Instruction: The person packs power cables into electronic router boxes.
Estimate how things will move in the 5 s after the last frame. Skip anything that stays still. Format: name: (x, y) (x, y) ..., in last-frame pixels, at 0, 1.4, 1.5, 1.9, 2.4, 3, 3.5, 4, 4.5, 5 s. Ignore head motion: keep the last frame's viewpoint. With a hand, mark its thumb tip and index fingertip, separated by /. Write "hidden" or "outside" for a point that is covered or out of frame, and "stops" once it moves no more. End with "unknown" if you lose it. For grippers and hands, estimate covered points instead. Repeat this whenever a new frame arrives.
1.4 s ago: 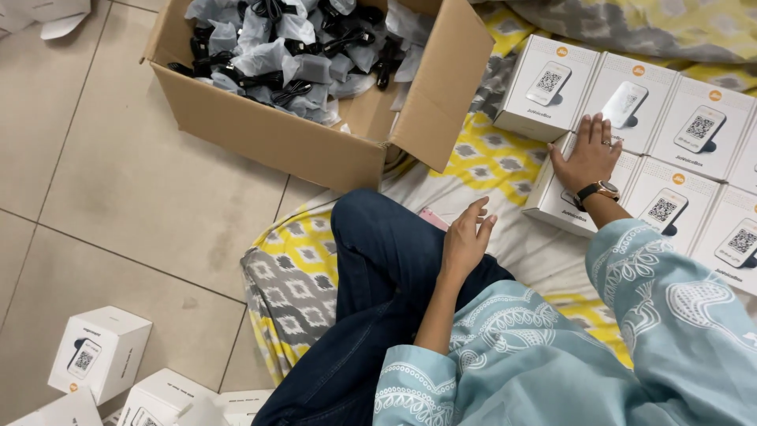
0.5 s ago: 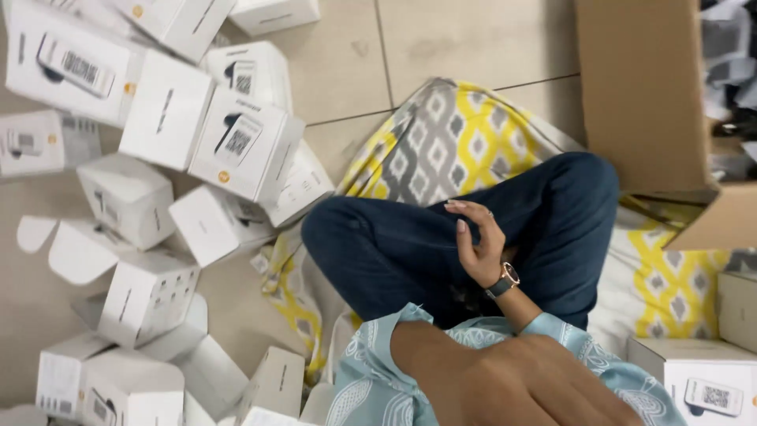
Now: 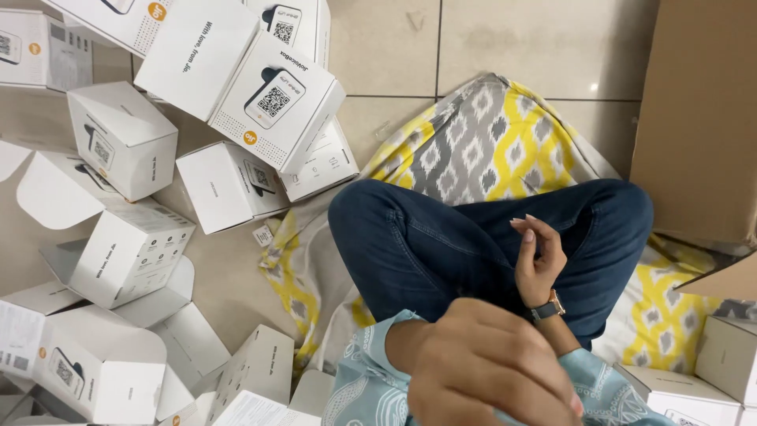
white router box with QR code picture: (278, 102) (373, 92) (425, 94) (510, 117) (488, 108) (473, 107) (484, 103) (501, 113) (500, 121) (497, 125)
left hand: outside (363, 131)/(357, 128) (367, 125)/(362, 119) (495, 137)/(459, 126) (478, 111)/(460, 90) (477, 117)/(441, 120) (500, 123)/(456, 106) (503, 128)/(477, 106) (489, 118)/(472, 111) (453, 111)/(465, 120)
right hand: (529, 230)/(530, 217) (401, 108)/(392, 106) (454, 110)/(440, 112) (550, 134)/(519, 133) (567, 144)/(547, 131) (523, 143)/(489, 155) (540, 146)/(515, 147) (529, 150)/(510, 152) (517, 155)/(498, 167) (527, 178)/(512, 186)

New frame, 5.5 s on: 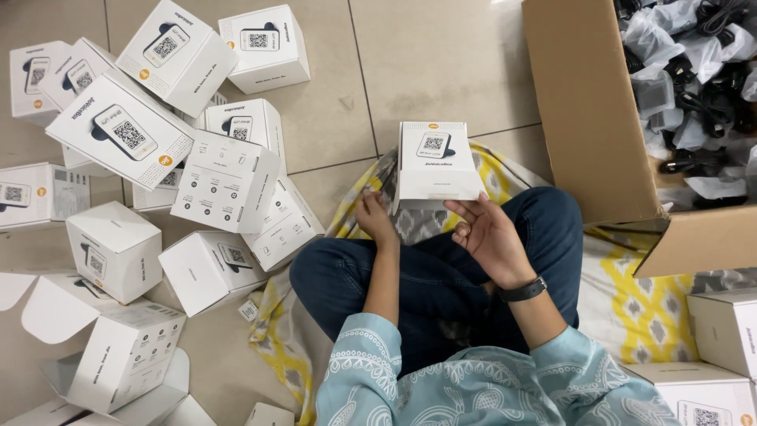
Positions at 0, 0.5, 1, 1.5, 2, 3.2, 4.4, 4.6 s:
left hand: (366, 190)/(380, 195) (401, 216)/(414, 225) (444, 200)/(438, 188) (444, 204)/(434, 200) (432, 183)/(432, 158) (428, 182)/(431, 182) (424, 192)/(431, 181) (426, 189)/(429, 180)
right hand: (483, 197)/(455, 198) (487, 185)/(453, 184) (487, 187)/(450, 187) (438, 134)/(449, 103) (452, 198)/(459, 154) (448, 197)/(466, 153) stops

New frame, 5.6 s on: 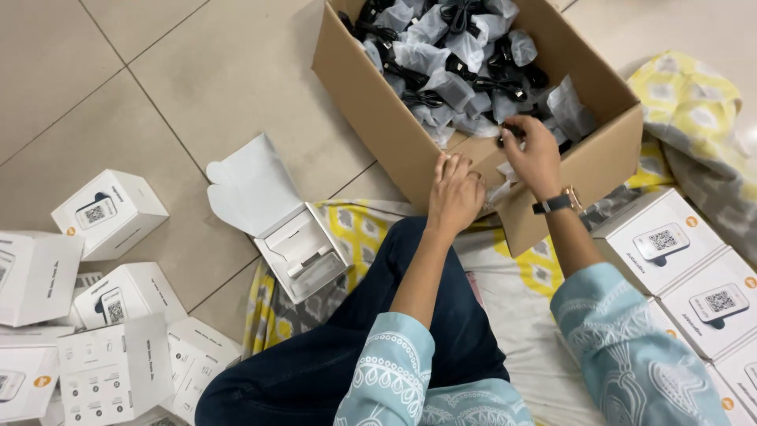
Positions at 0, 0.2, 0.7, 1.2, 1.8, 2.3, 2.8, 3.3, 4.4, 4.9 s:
coiled black cable: (511, 134) (522, 119) (520, 111) (478, 122) (456, 130) (445, 143) (437, 148) (451, 151) (469, 135) (469, 134)
left hand: (483, 181)/(476, 180) (481, 179)/(472, 177) (475, 178)/(471, 173) (474, 178)/(471, 172) (472, 177)/(469, 170) (472, 176)/(471, 169) (473, 175)/(473, 169) (475, 175)/(473, 168) (475, 173)/(459, 155) (482, 174)/(464, 147)
right hand: (503, 131)/(509, 121) (488, 154)/(500, 127) (498, 140)/(500, 132) (483, 149)/(482, 143) (452, 155)/(454, 141) (452, 153)/(455, 143) (453, 164)/(459, 162) (455, 152)/(462, 149) (475, 125)/(474, 125) (457, 141)/(458, 134)

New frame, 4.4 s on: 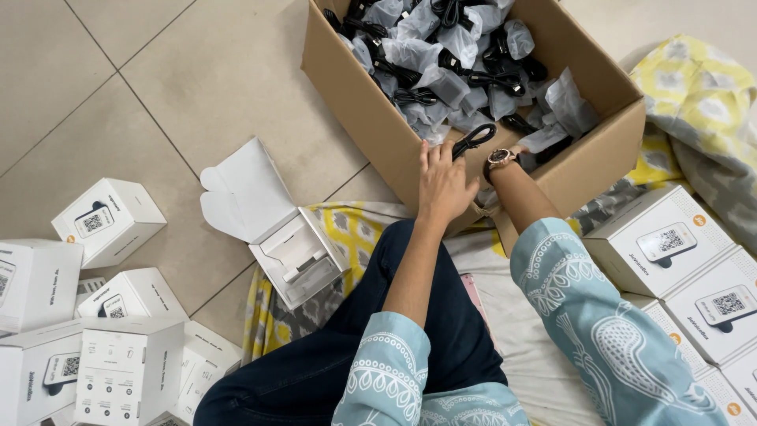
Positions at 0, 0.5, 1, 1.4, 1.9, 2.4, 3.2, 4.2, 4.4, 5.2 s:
coiled black cable: (472, 140) (471, 141) (284, 237) (263, 286) stops
power adapter in translucent wrap: hidden hidden (474, 107) (331, 240) (295, 265) (308, 256) (319, 250) (314, 256) (316, 256) (309, 271)
left hand: (478, 179)/(461, 160) (484, 181)/(466, 152) (306, 249)/(276, 225) (303, 282)/(292, 272) (304, 280)/(317, 272) (321, 281)/(332, 274) (310, 276)/(311, 274) (307, 278)/(311, 262) (302, 278)/(307, 266) (296, 280)/(299, 272)
right hand: (478, 127)/(477, 127) (459, 143)/(460, 136) (470, 102)/(469, 97) (342, 210)/(336, 206) (307, 259)/(298, 258) (306, 268)/(308, 264) (321, 248)/(319, 250) (303, 272)/(303, 262) (303, 270)/(304, 261) (314, 271)/(308, 258)

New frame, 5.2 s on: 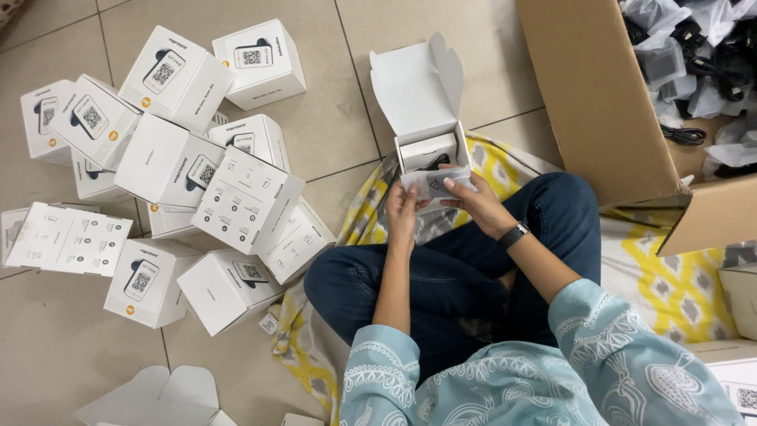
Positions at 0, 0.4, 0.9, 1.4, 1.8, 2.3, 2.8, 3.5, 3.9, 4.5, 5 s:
power adapter in translucent wrap: (435, 182) (437, 180) (439, 178) (415, 181) (406, 168) (438, 160) stops
left hand: (415, 186)/(418, 180) (408, 184)/(402, 175) (451, 197)/(422, 170) (436, 191)/(417, 183) (417, 178)/(402, 165) (436, 172)/(433, 145) (434, 174)/(434, 148) (432, 168)/(417, 151) (432, 169)/(422, 151) (439, 181)/(435, 178) (436, 177)/(430, 180)
right hand: (450, 181)/(442, 168) (449, 182)/(443, 168) (450, 179)/(444, 166) (451, 189)/(447, 170) (440, 210)/(451, 172) (442, 212)/(451, 178) (440, 212)/(448, 177) (439, 214)/(450, 177) (440, 214)/(450, 178) (446, 211)/(453, 174) (441, 215)/(454, 176)

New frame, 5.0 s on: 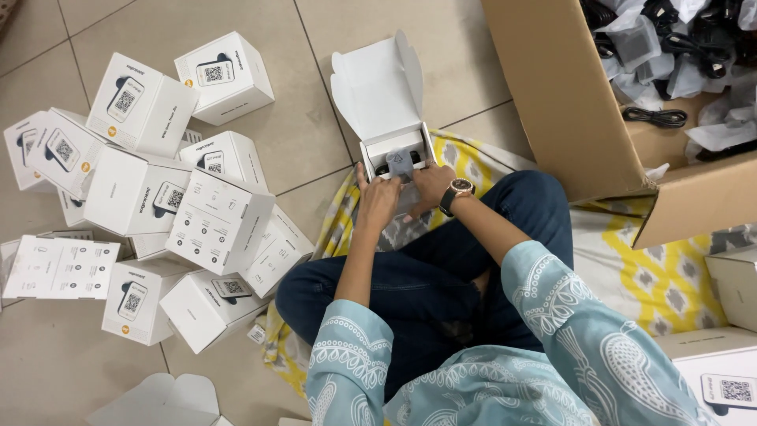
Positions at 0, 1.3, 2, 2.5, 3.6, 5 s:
white router box with QR code picture: (395, 156) (396, 166) (396, 165) (391, 160) (404, 169) (384, 217)
left hand: (402, 186)/(396, 189) (403, 173)/(396, 175) (392, 163)/(385, 155) (393, 180)/(391, 149) (401, 208)/(387, 189) outside
right hand: (411, 222)/(422, 181) (419, 198)/(427, 149) (421, 196)/(425, 157) (422, 195)/(428, 151) (438, 174)/(433, 152) (419, 196)/(414, 179)

